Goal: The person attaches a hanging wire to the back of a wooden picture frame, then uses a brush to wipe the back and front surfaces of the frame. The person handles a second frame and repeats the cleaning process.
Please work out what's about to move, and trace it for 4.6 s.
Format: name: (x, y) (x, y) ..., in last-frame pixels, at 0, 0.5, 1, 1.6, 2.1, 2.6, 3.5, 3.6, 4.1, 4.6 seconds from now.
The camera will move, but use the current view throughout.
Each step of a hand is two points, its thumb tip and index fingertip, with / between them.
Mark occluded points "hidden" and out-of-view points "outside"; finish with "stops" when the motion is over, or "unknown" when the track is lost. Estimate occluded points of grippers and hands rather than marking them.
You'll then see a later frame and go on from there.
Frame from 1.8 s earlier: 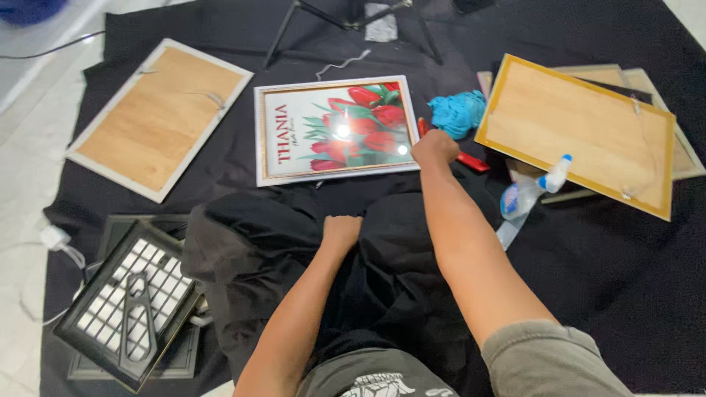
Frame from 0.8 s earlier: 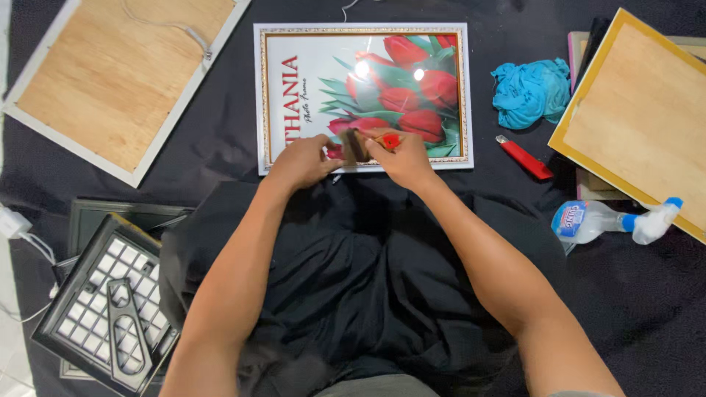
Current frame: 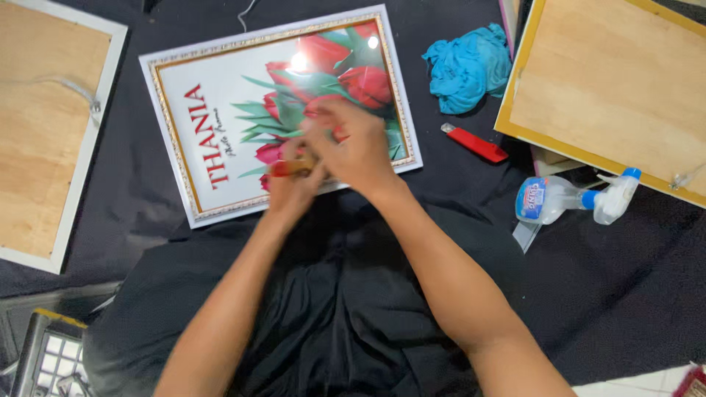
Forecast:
paintbrush with red-tipped handle: (296, 167) (274, 171) (349, 134) (197, 139) (312, 111) (305, 95) (302, 60) (351, 51) (147, 101) (369, 28)
left hand: (327, 163)/(305, 142) (287, 166)/(283, 175) (375, 122)/(370, 99) (228, 133)/(203, 114) (330, 102)/(316, 82) (330, 86)/(306, 62) (331, 53)/(307, 28) (370, 46)/(351, 20) (164, 90)/(141, 64) (388, 31)/outside
right hand: (305, 129)/(313, 110) (344, 110)/(349, 110) (356, 97)/(367, 84) (337, 141)/(347, 124) (354, 149)/(358, 146) (357, 118)/(373, 80) (337, 166)/(343, 155) (340, 166)/(346, 158) (323, 162)/(328, 154) (341, 159)/(341, 148)

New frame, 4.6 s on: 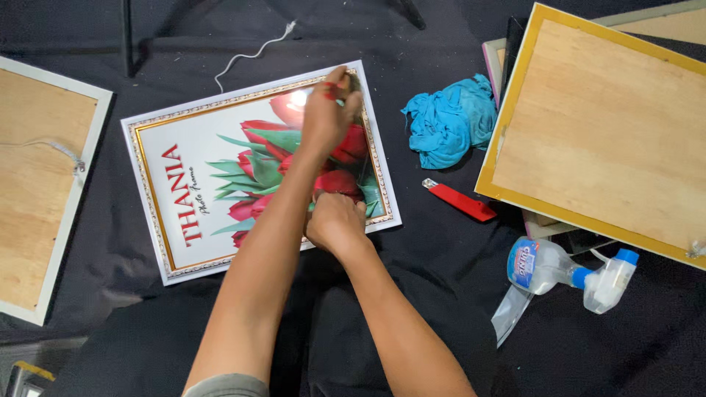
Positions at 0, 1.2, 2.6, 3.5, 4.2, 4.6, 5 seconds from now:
paintbrush with red-tipped handle: (341, 88) (366, 174) (179, 238) (154, 165) (286, 69) (338, 61) (375, 81)
left hand: (360, 90)/(347, 59) (183, 232)/(143, 236) (194, 287)/(159, 218) (195, 281)/(158, 217) (198, 278)/(158, 215) stops
right hand: (314, 217)/(318, 203) (348, 155)/(360, 156) (166, 246)/(185, 232) (143, 155)/(162, 149) (274, 56)/(289, 57) (336, 39)/(345, 44) (372, 86)/(375, 74)

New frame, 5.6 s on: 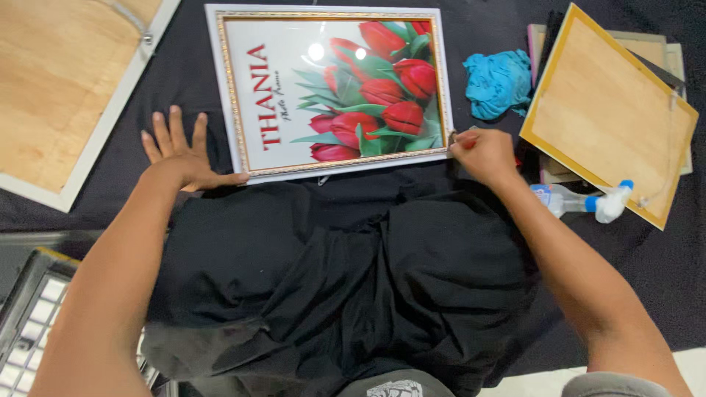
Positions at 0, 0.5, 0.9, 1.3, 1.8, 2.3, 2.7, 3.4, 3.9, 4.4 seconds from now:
paintbrush with red-tipped handle: (461, 141) (262, 176) (258, 186) (219, 29) (344, 2) (455, 15) (482, 144) (237, 159) outside (481, 5)
left hand: (245, 184)/(200, 115) (245, 197)/(202, 112) (244, 198)/(206, 112) (256, 183)/(207, 116) (251, 185)/(203, 118) (247, 186)/(199, 120) (248, 183)/(199, 116) (226, 189)/(206, 103) (249, 196)/(205, 116) (247, 197)/(201, 119)
right hand: (454, 137)/(461, 136) (261, 176)/(262, 169) (257, 189)/(254, 181) (206, 22)/(207, 18) outside outside/(460, 14) (484, 133)/(485, 142) (228, 154)/(240, 151) outside outside

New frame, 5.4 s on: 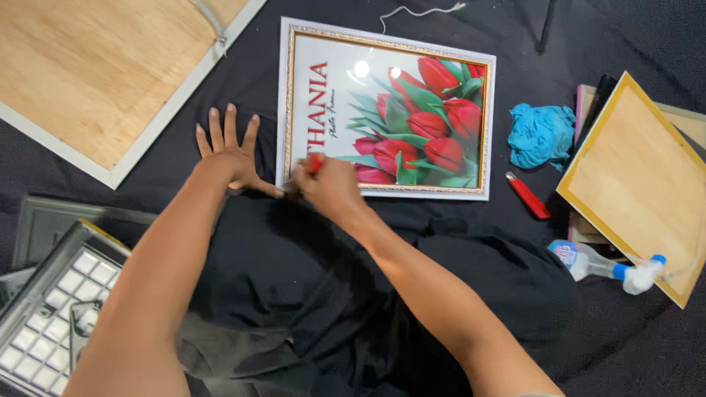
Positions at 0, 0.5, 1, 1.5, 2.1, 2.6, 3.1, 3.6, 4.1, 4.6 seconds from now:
paintbrush with red-tipped handle: (304, 174) (300, 24) (461, 69) (314, 164) (475, 172) (364, 146) (376, 39) (486, 76) (301, 130) (479, 150)
right hand: (300, 164)/(311, 175) (297, 24)/(297, 21) (469, 55)/(476, 63) (323, 174)/(315, 158) (482, 173)/(477, 167) (364, 146)/(365, 147) (374, 35)/(377, 39) (491, 67)/(492, 70) (305, 140)/(303, 127) (477, 138)/(475, 135)

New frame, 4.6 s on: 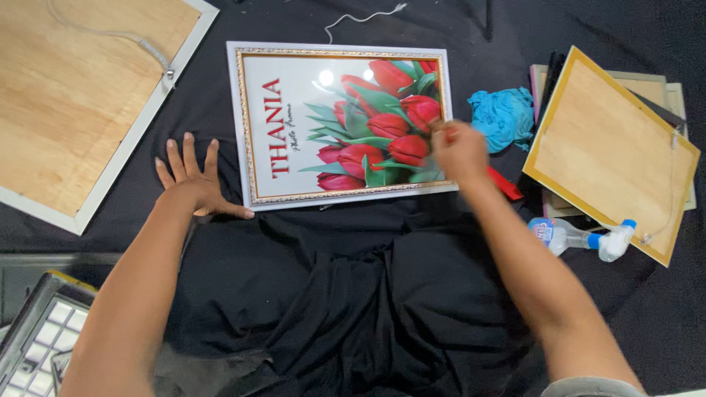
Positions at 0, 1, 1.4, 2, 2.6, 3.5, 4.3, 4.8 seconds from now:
paintbrush with red-tipped handle: (441, 143) (361, 164) (357, 120) (261, 97) (461, 109) (452, 203) (442, 185) (431, 188)
left hand: (251, 218)/(211, 141) (256, 219)/(217, 141) (255, 220)/(216, 142) (252, 220)/(214, 142) (250, 217)/(211, 137) (377, 262)/(351, 253) (364, 254)/(351, 236) (227, 120)/(216, 127)
right hand: (438, 131)/(436, 129) (362, 159)/(361, 155) (369, 121)/(382, 120) (258, 102)/(249, 84) (456, 101)/(459, 101) (444, 187)/(441, 184) (433, 169)/(433, 165) (421, 183)/(425, 179)

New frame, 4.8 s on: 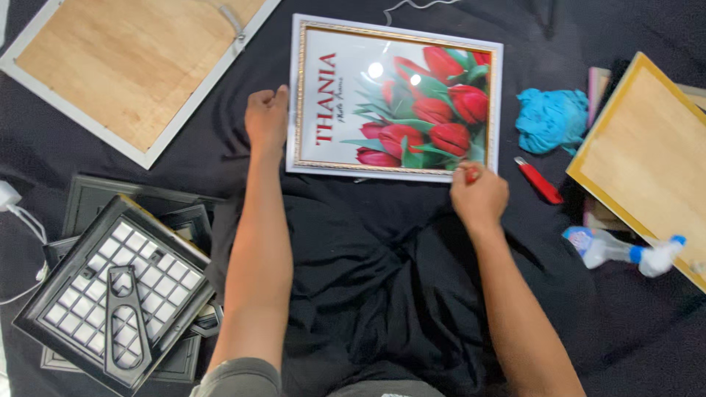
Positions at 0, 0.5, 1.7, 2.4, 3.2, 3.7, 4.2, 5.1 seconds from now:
paintbrush with red-tipped handle: (468, 173) (277, 131) (519, 97) (527, 200) (520, 181) stops
left hand: (284, 85)/(273, 93) (276, 79)/(265, 85) (299, 98)/(283, 100) (297, 105)/(281, 111) (298, 108)/(286, 115) (299, 100)/(294, 120) (299, 98)/(296, 127) (219, 76)/(252, 73)
right hand: (458, 169)/(462, 167) (303, 155)/(305, 154) (526, 101)/(522, 111) (503, 213)/(518, 204) (478, 133)/(487, 139) (483, 127)/(482, 134) (488, 115)/(483, 127) (561, 90)/(535, 89)

